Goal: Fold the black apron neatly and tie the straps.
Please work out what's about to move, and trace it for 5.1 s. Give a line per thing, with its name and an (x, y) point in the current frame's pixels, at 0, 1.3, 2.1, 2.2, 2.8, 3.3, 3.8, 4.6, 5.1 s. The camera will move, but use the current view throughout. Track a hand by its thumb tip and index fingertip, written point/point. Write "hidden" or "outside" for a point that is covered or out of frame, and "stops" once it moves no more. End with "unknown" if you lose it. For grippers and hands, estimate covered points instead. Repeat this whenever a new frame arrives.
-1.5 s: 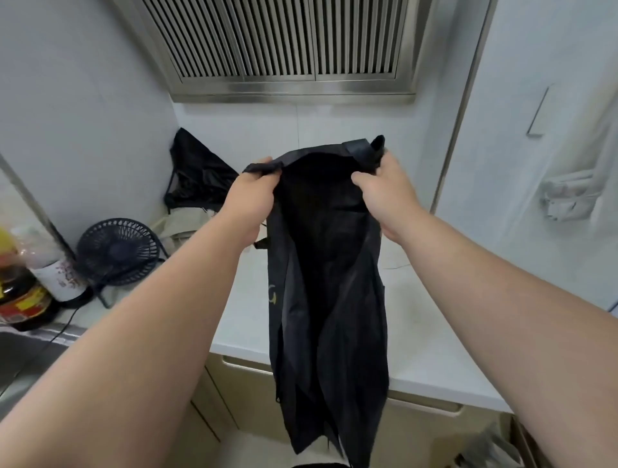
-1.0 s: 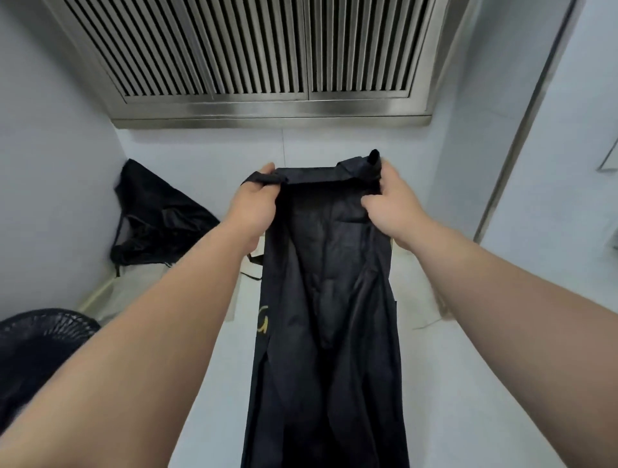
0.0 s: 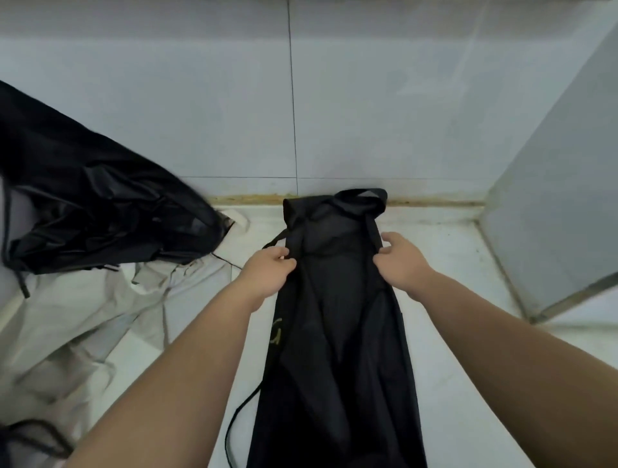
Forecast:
black fabric apron with straps: (336, 362) (396, 426) (388, 440) (370, 439) (346, 449) (346, 449) (351, 451) (356, 383) (356, 369)
left hand: (294, 260)/(288, 250) outside/(327, 458) outside outside outside outside (268, 467)/(266, 429) (260, 301)/(261, 313) (278, 290)/(275, 291)
right hand: (378, 258)/(379, 235) (482, 449)/(475, 439) outside/(428, 439) outside/(421, 443) outside outside/(305, 460) (328, 387)/(325, 350) (314, 282)/(308, 271) (284, 290)/(283, 272)

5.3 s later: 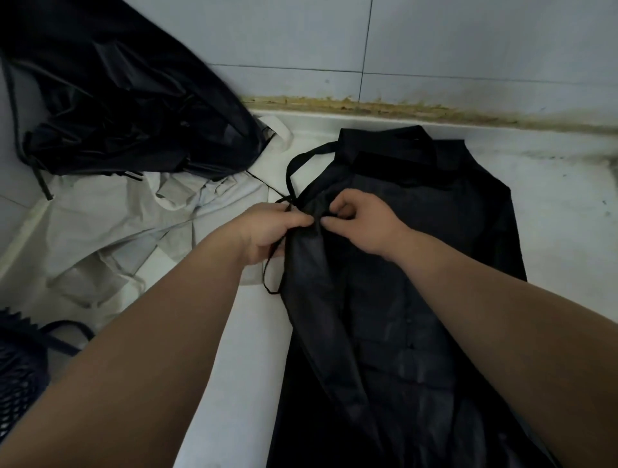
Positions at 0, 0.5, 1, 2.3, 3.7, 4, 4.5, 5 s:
black fabric apron with straps: (406, 323) (400, 329) (401, 337) (415, 377) (426, 359) (414, 359) (417, 370) (429, 432)
left hand: (313, 222)/(314, 222) (306, 208)/(303, 231) (333, 213)/(353, 209) (417, 340)/(410, 334) (456, 303)/(457, 298) (302, 253)/(276, 219) (385, 414)/(381, 364) outside/(386, 449)
right hand: (321, 221)/(327, 213) (310, 224)/(311, 208) (382, 231)/(382, 230) (438, 310)/(428, 317) (448, 321)/(454, 287) (426, 331)/(443, 286) (432, 416)/(451, 389) outside

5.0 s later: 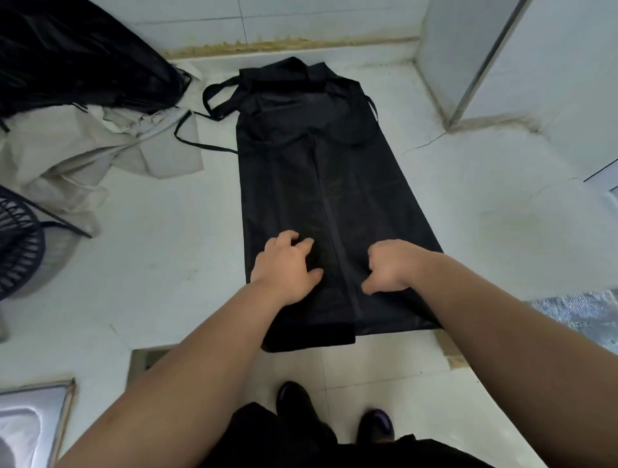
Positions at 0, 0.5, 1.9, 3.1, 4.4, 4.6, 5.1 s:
black fabric apron with straps: (323, 193) (334, 206) (354, 210) (350, 217) (340, 204) (337, 203) (325, 195)
left hand: (323, 265)/(310, 232) (356, 304)/(348, 277) (383, 294)/(380, 319) (354, 299)/(328, 294) (354, 299)/(343, 267) (346, 295)/(337, 268) (304, 272)/(285, 241)
right hand: (362, 288)/(376, 277) (408, 301)/(415, 297) (448, 289)/(432, 288) (421, 296)/(414, 262) (378, 295)/(383, 258) (383, 289)/(385, 257) (379, 261)/(389, 230)

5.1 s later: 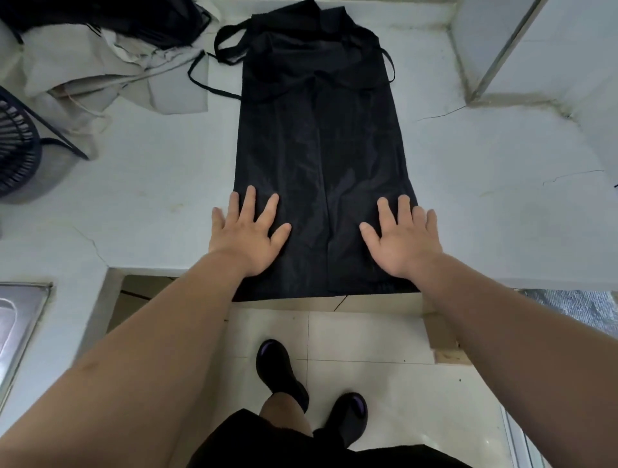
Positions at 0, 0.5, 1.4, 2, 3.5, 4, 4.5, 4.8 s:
black fabric apron with straps: (319, 145) (313, 120) (316, 129) (319, 126) (318, 124) (318, 122) (321, 133) (324, 147)
left hand: (286, 220)/(273, 189) (304, 189)/(296, 158) (277, 142)/(270, 133) (283, 95)/(277, 81) (277, 87)/(261, 66) (273, 149)/(262, 129) (258, 227)/(237, 194) (237, 237)/(245, 237)
right hand: (364, 221)/(382, 195) (318, 187)/(331, 167) (364, 145)/(375, 147) (340, 95)/(352, 80) (378, 66)/(399, 49) (397, 135)/(409, 127) (400, 229)/(405, 191) (412, 236)/(404, 236)

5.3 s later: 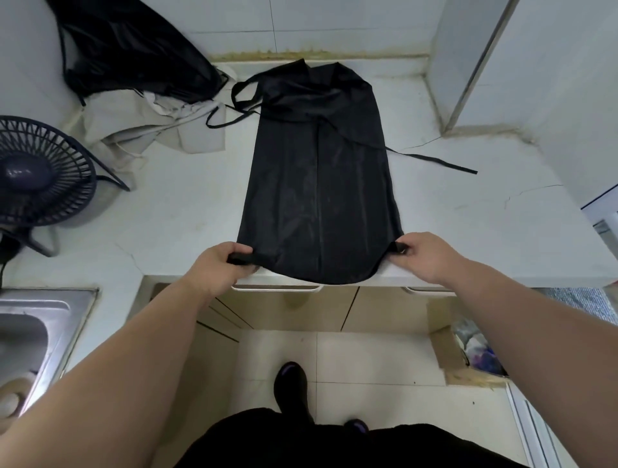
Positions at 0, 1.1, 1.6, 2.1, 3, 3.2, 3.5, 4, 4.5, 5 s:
black fabric apron with straps: (319, 172) (312, 160) (309, 159) (310, 161) (306, 149) (307, 145) (310, 145) (310, 144) (309, 142) (309, 133)
left hand: (253, 270)/(253, 253) (242, 212)/(237, 223) (314, 233)/(318, 215) (274, 237)/(265, 207) (254, 205)/(258, 204) (241, 192)/(246, 191) (240, 190)/(238, 197) (302, 214)/(301, 189) (290, 207)/(287, 188) (269, 180)/(270, 188)
right hand: (386, 256)/(391, 259) (392, 225)/(407, 251) (342, 224)/(360, 207) (331, 239)/(367, 212) (362, 232)/(352, 224) (369, 206)/(371, 208) (383, 198)/(392, 209) (320, 213)/(334, 191) (326, 208)/(334, 195) (358, 193)/(351, 195)

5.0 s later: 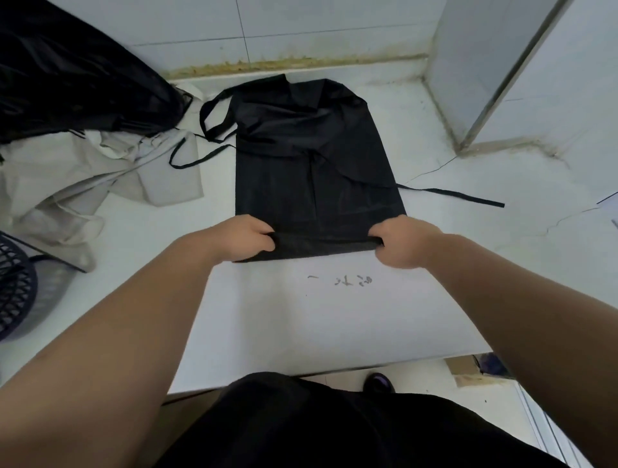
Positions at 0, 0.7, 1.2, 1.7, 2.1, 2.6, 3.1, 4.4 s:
black fabric apron with straps: (313, 178) (313, 178) (315, 186) (329, 213) stops
left hand: (271, 243)/(272, 249) (323, 255)/(317, 224) (307, 267)/(287, 231) (302, 304)/(299, 272) (296, 267)/(278, 274) (330, 282)/(319, 246) (285, 236)/(286, 208) (314, 282)/(298, 258)
right hand: (382, 247)/(371, 247) (338, 242)/(339, 214) (349, 267)/(364, 226) (354, 287)/(375, 276) (387, 254)/(378, 257) (348, 274)/(351, 243) (376, 229)/(372, 206) (356, 291)/(357, 250)

